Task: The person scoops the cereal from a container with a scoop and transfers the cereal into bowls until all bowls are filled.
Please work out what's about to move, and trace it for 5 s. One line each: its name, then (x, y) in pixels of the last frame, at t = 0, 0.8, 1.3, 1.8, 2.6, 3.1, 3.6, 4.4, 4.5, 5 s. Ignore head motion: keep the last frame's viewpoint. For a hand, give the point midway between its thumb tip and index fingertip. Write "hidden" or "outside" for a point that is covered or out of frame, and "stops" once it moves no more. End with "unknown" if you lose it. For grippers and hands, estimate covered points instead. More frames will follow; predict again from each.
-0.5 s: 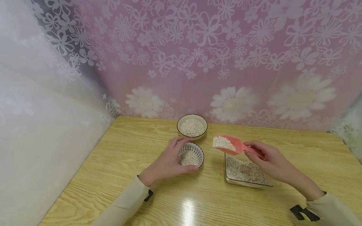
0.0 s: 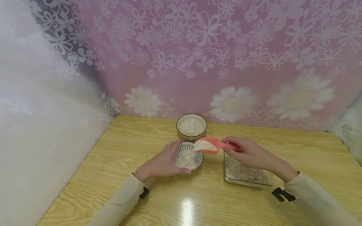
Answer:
pink plastic scoop: (212, 146) (194, 150) (199, 144) (199, 145) (229, 151) (255, 160) (265, 165) (246, 173) (244, 172) (258, 164)
left hand: (191, 154) (191, 155) (191, 154) (190, 155) (205, 151) (223, 157) (237, 164) stops
right hand: (225, 148) (207, 147) (212, 143) (213, 146) (245, 154) (271, 160) (277, 162) (258, 170) (255, 169) (269, 163)

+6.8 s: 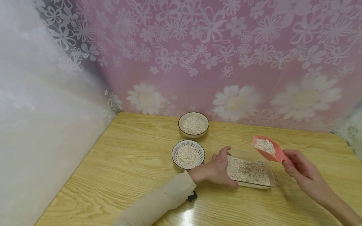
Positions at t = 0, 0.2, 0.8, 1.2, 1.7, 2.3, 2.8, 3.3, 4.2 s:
pink plastic scoop: (270, 149) (268, 150) (257, 145) (243, 143) (222, 142) (203, 145) (200, 142) (203, 139) (248, 149)
left hand: (238, 165) (238, 165) (220, 149) (199, 144) (190, 144) (192, 152) (193, 153) (193, 153) (215, 150)
right hand: (283, 158) (282, 158) (273, 152) (260, 149) (236, 146) (215, 143) (213, 141) (215, 138) (265, 149)

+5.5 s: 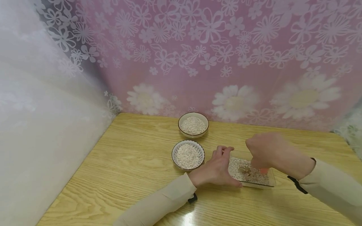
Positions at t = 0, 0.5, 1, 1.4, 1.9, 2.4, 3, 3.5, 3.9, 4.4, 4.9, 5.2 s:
pink plastic scoop: (264, 169) (262, 162) (260, 164) (256, 163) (244, 165) (244, 164) (261, 153) (261, 150) (253, 148) (235, 146) (213, 147) (204, 148)
left hand: (242, 165) (240, 165) (239, 165) (239, 165) (239, 165) (239, 165) (239, 165) (239, 163) (222, 145) (194, 143) (192, 148) (191, 153)
right hand: (259, 159) (270, 159) (273, 163) (270, 163) (252, 165) (257, 164) (275, 159) (275, 157) (269, 153) (250, 149) (227, 147) (216, 147)

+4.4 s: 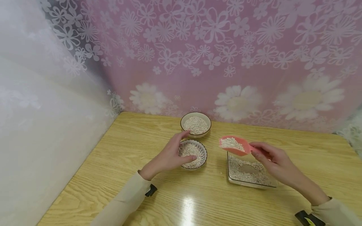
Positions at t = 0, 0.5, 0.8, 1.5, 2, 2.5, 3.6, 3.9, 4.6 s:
pink plastic scoop: (238, 146) (216, 147) (206, 147) (202, 145) (202, 148) (205, 147) (218, 144) (232, 148) (262, 166)
left hand: (197, 143) (194, 148) (194, 152) stops
right hand: (253, 149) (230, 147) (219, 146) (213, 142) (212, 146) (217, 145) (232, 145) (248, 149) (276, 167)

